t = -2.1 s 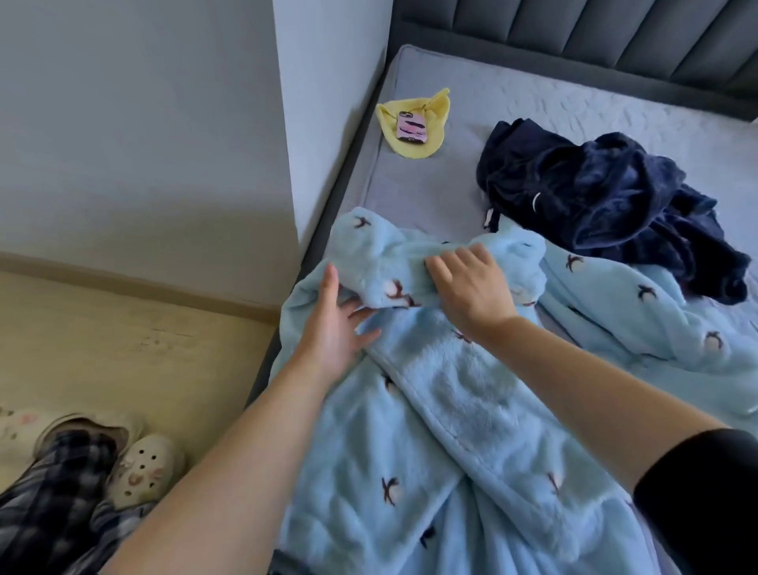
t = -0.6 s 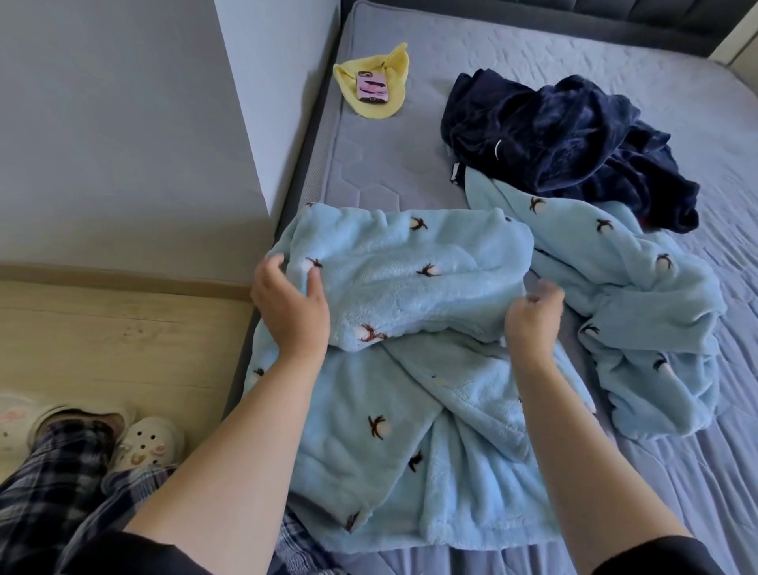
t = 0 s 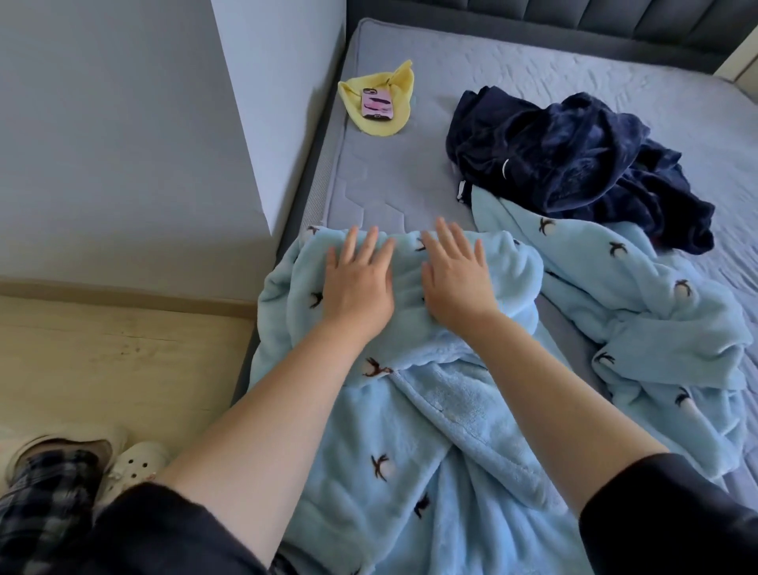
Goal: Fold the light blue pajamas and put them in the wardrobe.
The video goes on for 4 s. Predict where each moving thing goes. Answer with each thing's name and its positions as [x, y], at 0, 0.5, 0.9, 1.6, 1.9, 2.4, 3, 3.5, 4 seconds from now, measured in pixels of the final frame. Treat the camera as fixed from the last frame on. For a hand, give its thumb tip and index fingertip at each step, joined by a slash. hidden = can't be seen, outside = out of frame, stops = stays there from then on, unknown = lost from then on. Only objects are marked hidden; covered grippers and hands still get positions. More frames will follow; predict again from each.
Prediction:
light blue pajama top: [415, 385] [400, 368] [414, 379] [414, 383] [416, 365] [403, 355] [402, 353] [416, 337] [423, 424]
left hand: [387, 266]/[387, 234] [343, 267]/[326, 241] [416, 367]/[422, 291] [376, 354]/[396, 296] [386, 264]/[384, 240] [372, 259]/[356, 256] [337, 277]/[328, 246] [290, 214]/[295, 190] [338, 452]/[335, 428]
right hand: [428, 259]/[426, 229] [451, 270]/[462, 247] [446, 271]/[456, 249] [447, 350]/[425, 293] [442, 254]/[437, 234] [450, 263]/[447, 232] [445, 267]/[439, 260] [481, 205]/[475, 194] [502, 415]/[494, 375]

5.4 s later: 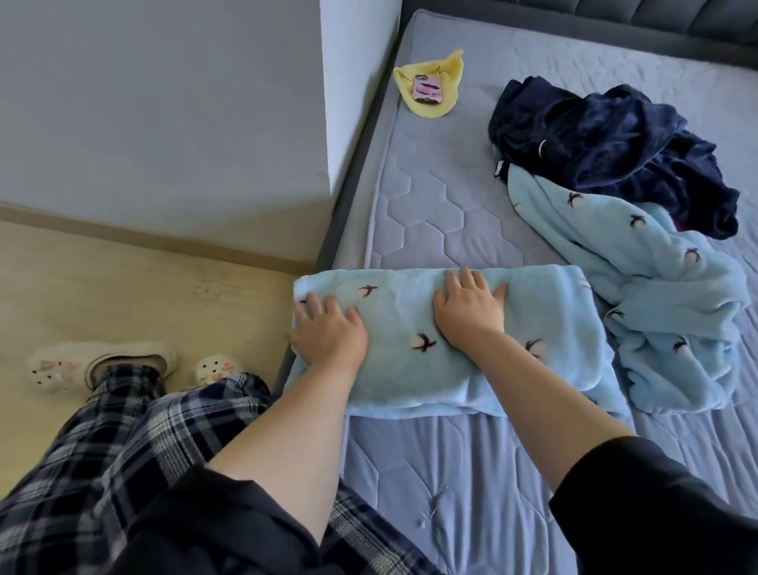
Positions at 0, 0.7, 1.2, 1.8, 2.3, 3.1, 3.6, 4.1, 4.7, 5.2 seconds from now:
light blue pajama top: [438, 344] [459, 345] [455, 344] [452, 343] [442, 350] [431, 313] [442, 319] [442, 317] [480, 307] [497, 313]
left hand: [345, 304]/[326, 292] [459, 333]/[447, 288] [455, 339]/[447, 294] [418, 322]/[407, 283] [372, 302]/[312, 312] [343, 251]/[333, 260] [348, 272]/[329, 269] [370, 263]/[393, 257] [470, 265]/[499, 275] [537, 319]/[525, 284]
right hand: [445, 289]/[449, 281] [545, 304]/[558, 291] [503, 298]/[510, 279] [454, 276]/[458, 243] [435, 304]/[445, 275] [477, 206]/[459, 203] [392, 265]/[383, 272] [402, 285]/[396, 279] [522, 268]/[489, 286] [512, 270]/[523, 273]

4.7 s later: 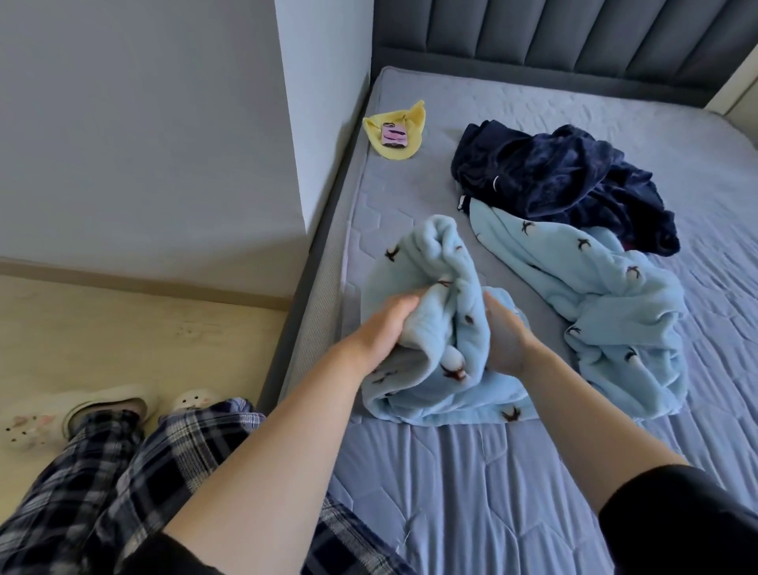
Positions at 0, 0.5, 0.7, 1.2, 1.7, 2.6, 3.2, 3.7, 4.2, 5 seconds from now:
light blue pajama top: [438, 330] [458, 335] [460, 339] [471, 337] [481, 346] [478, 346] [450, 332] [381, 214] outside outside
left hand: [421, 292]/[447, 300] [490, 338]/[480, 307] [468, 342]/[450, 294] [486, 337]/[462, 287] [503, 358]/[495, 299] [498, 369]/[490, 301] [451, 319]/[437, 278] [345, 230]/[326, 186] outside outside
right hand: [477, 292]/[450, 310] [469, 295]/[481, 297] [476, 302]/[477, 309] [485, 319]/[506, 323] [496, 337]/[516, 336] [499, 335]/[484, 352] [463, 312]/[470, 315] [383, 210]/[410, 185] outside outside

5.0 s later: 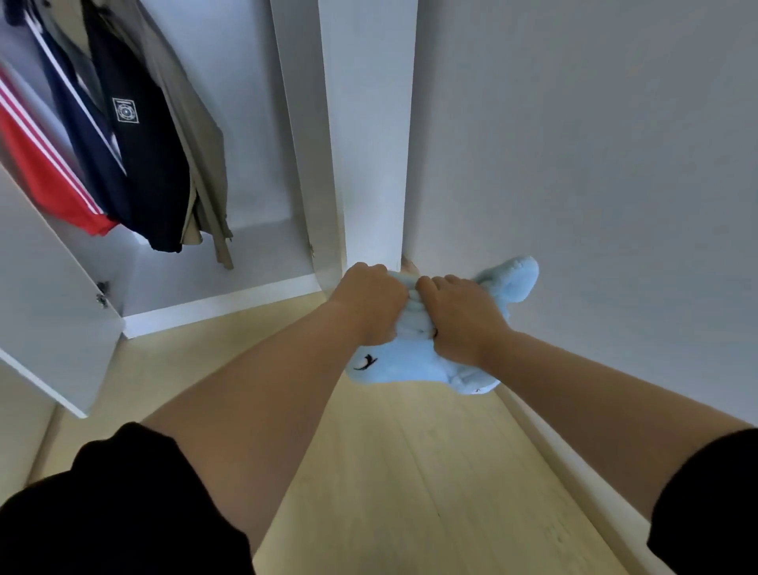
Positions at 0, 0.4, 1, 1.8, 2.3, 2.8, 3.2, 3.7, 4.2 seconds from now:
light blue pajama top: [420, 332] outside outside outside outside outside outside outside outside
left hand: [395, 316]/[387, 310] outside outside outside outside outside outside outside outside
right hand: [442, 328]/[431, 306] outside outside outside outside outside outside outside outside

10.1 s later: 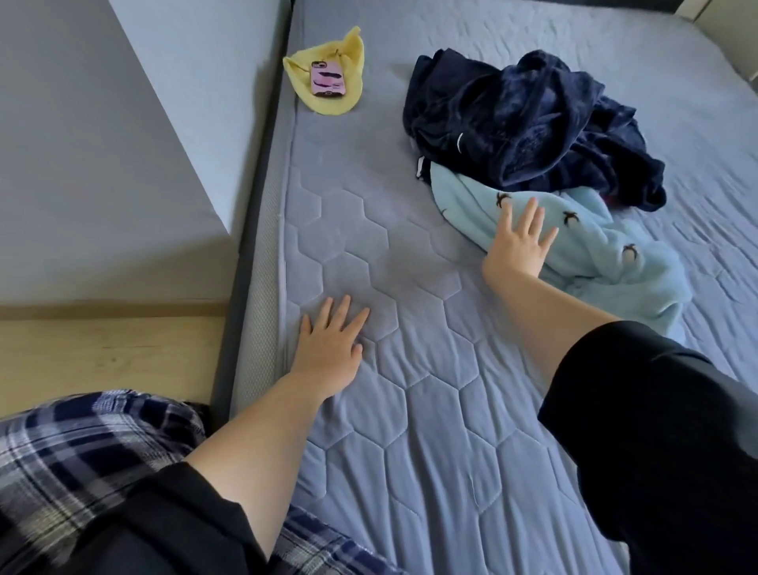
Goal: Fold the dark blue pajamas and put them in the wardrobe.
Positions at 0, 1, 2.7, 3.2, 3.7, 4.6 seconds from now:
light blue pajama pants: [586, 255] [412, 252] [318, 242] [302, 240] [307, 251] [312, 252]
left hand: [358, 338]/[364, 303] [259, 270]/[284, 275] [209, 246]/[197, 254] unknown
right hand: [509, 254]/[513, 199] [327, 292]/[366, 227] [326, 242]/[323, 246] [259, 307]/[242, 221] [281, 319]/[274, 293] [308, 244]/[338, 202]

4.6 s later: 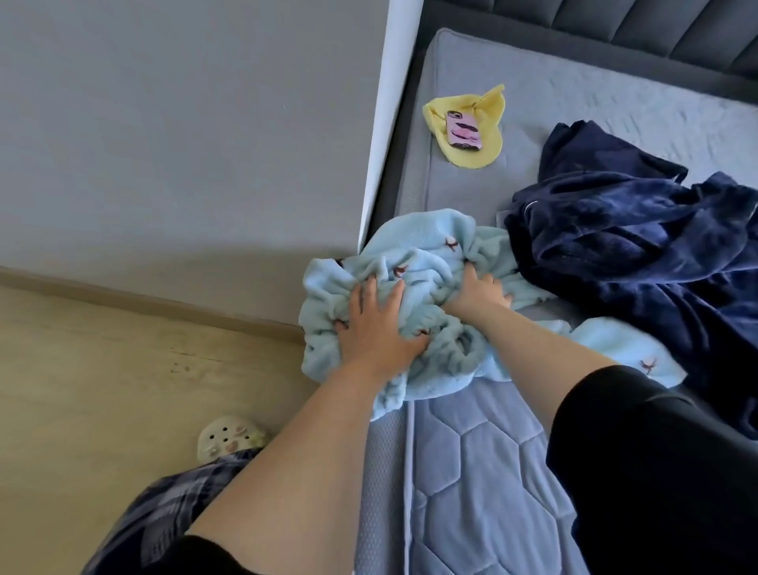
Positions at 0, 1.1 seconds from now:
light blue pajama pants: [415, 302] [289, 218]
left hand: [430, 329]/[398, 274] [241, 303]/[176, 241]
right hand: [433, 303]/[469, 263] [387, 201]/[355, 193]

